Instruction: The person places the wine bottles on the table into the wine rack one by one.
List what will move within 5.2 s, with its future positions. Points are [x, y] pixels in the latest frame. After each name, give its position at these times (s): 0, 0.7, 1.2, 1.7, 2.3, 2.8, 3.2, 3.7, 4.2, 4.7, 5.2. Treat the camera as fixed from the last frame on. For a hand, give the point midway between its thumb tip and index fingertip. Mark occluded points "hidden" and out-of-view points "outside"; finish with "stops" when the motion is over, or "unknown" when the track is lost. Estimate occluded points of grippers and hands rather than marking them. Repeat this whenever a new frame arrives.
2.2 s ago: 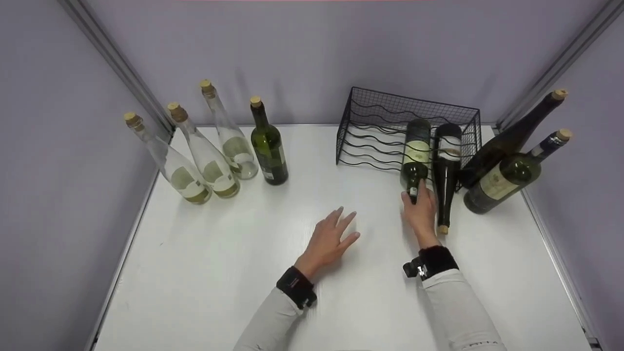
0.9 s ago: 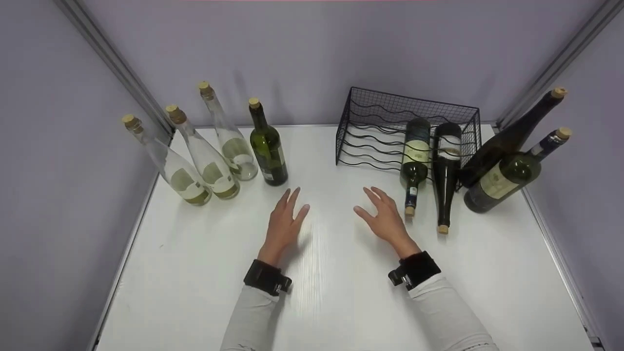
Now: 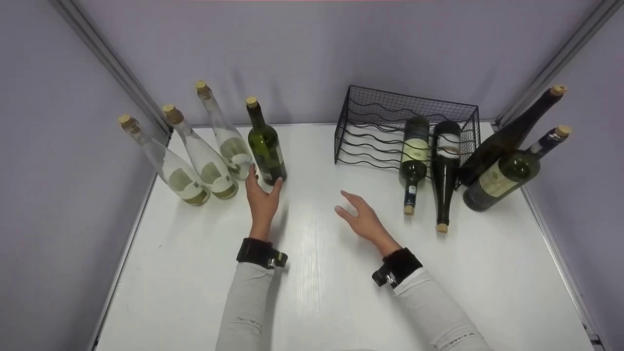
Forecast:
green wine bottle with bare neck: [264, 146] [264, 145] [264, 145] [266, 148] [277, 155] [291, 162] [308, 173] [315, 187] [319, 192] [319, 193] [329, 193]
left hand: [265, 171] [264, 154] [265, 147] [269, 151] [277, 157] [289, 163] [301, 172] [312, 186] [318, 190] [319, 191] [319, 199]

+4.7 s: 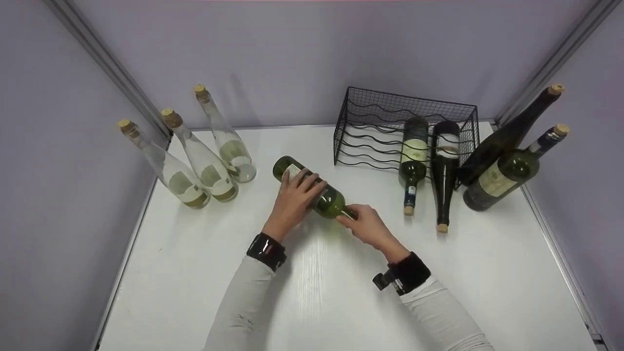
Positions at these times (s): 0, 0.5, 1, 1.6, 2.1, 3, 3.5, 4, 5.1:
green wine bottle with bare neck: [319, 195] [328, 195] [339, 197] [357, 199] [372, 195] [386, 187] [386, 182] [385, 179] [381, 170]
left hand: [318, 193] [319, 200] [326, 211] [339, 213] [342, 215] unknown
right hand: [335, 215] [344, 218] [353, 223] [370, 225] [383, 223] [391, 216] [384, 210] [380, 207] [380, 195]

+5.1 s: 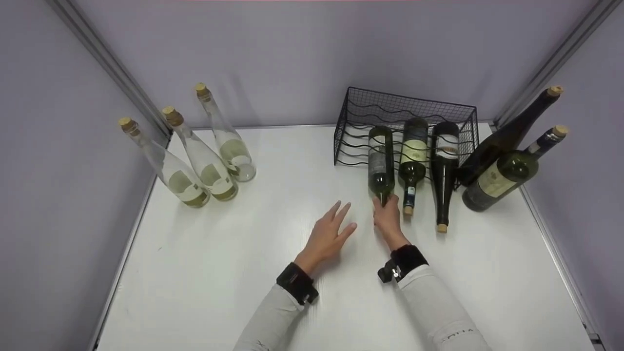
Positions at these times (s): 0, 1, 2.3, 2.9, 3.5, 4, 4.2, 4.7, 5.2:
green wine bottle with bare neck: [381, 170] [380, 167] [381, 160] stops

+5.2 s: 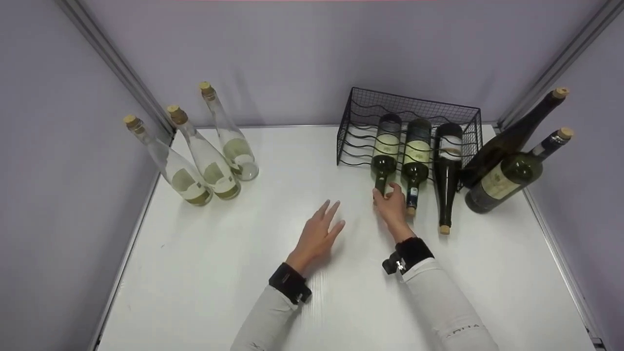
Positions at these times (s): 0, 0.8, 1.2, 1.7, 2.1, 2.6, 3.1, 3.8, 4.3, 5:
clear glass bottle with cork: [208, 159] [208, 159] [208, 159] [208, 159] [208, 159] [208, 159] [207, 158] [211, 162] [212, 163] [218, 166]
left hand: [339, 211] [312, 204] [292, 200] [262, 193] [235, 192] [209, 178] [207, 166] [212, 169] [216, 165] [221, 168]
right hand: [382, 186] [362, 186] [345, 196] [331, 205] [322, 209] [313, 216] [313, 216] [315, 215] [314, 211] [316, 208]

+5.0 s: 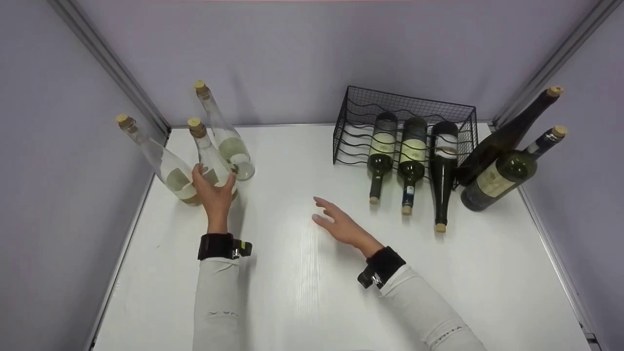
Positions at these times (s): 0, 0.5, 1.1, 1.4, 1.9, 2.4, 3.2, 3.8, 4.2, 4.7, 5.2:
clear glass bottle with cork: [214, 166] [237, 169] [261, 176] [278, 183] [289, 195] [292, 200] [299, 202] [313, 189] [321, 188] [336, 188] [348, 193]
left hand: [216, 168] [234, 171] [256, 175] [269, 181] [281, 190] [286, 196] [293, 199] [310, 202] [317, 204] [319, 205] [323, 207]
right hand: [313, 207] [317, 203] [324, 195] [328, 191] [333, 191] [320, 215] [326, 220] [336, 216] [345, 217] [360, 217] [374, 223]

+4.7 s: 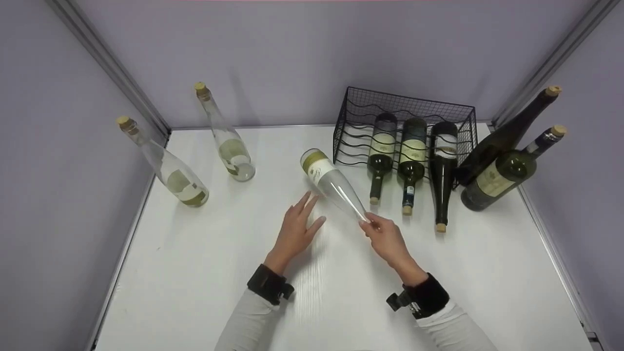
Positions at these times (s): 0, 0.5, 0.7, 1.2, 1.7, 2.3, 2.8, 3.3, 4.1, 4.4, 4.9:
clear glass bottle with cork: [336, 188] [349, 193] [354, 193] [365, 189] [362, 180] [356, 171] [354, 168] [353, 166] [350, 164] [350, 161] [351, 156]
right hand: [360, 218] [374, 223] [380, 223] [387, 219] [375, 212] [360, 204] [355, 194] [353, 190] [342, 197] [341, 193] [344, 185]

